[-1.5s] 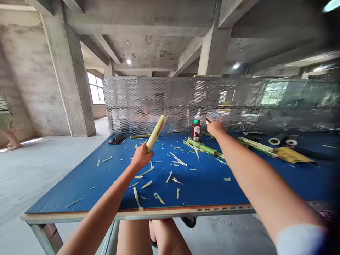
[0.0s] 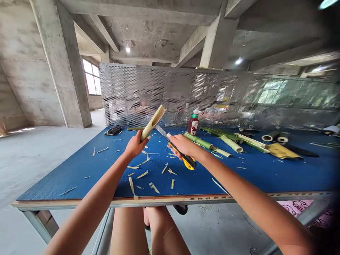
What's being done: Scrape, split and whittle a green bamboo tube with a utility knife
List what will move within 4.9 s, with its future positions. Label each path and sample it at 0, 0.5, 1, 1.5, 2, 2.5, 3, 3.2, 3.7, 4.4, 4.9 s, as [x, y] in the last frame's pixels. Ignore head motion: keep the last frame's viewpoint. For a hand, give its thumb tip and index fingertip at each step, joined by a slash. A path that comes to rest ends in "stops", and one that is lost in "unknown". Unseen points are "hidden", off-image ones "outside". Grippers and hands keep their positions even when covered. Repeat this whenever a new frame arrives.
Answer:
pale whittled bamboo tube: [151, 125] [152, 123] [153, 124] [151, 121] [147, 118] [149, 118] [150, 119] [151, 120] [152, 121] [148, 117] [151, 119]
yellow and black utility knife: [178, 149] [172, 148] [168, 145] [174, 142] [175, 141] [175, 142] [173, 144] [174, 144] [175, 144] [179, 140] [178, 140]
left hand: [149, 138]/[146, 134] [149, 138]/[147, 136] [152, 139]/[149, 137] [150, 136]/[149, 135] [146, 133]/[144, 136] stops
right hand: [168, 134]/[171, 146] [165, 137]/[162, 142] [160, 140]/[163, 144] [163, 132]/[162, 140] [169, 129]/[167, 137] [166, 131]/[164, 139] [165, 133]/[164, 141] [165, 133]/[165, 142] [166, 134]/[167, 144] [168, 126]/[170, 137] [167, 129]/[169, 139]

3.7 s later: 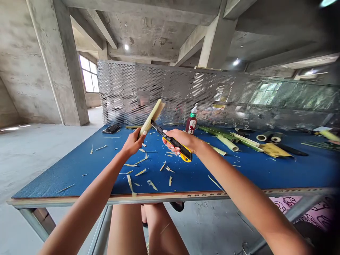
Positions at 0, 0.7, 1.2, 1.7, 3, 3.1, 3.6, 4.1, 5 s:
pale whittled bamboo tube: [151, 119] [147, 115] [150, 117] [150, 117] [149, 122] [148, 121] [147, 123] [149, 120] [158, 117]
yellow and black utility knife: [174, 142] [178, 138] [177, 139] [178, 138] [171, 140] [167, 142] [162, 145] [167, 138] [188, 152]
left hand: [147, 133]/[147, 135] [143, 130]/[142, 135] [145, 132]/[144, 135] [146, 132]/[145, 135] [147, 133]/[144, 138] [146, 133]/[144, 137] [146, 135]/[143, 139] [147, 134]/[146, 134] [146, 129]/[141, 125]
right hand: [164, 132]/[165, 142] [167, 124]/[169, 135] [166, 127]/[168, 137] [167, 127]/[170, 138] [159, 130]/[164, 139] [161, 126]/[163, 140] [152, 134]/[155, 146] [158, 133]/[163, 141] [180, 155]/[186, 157]

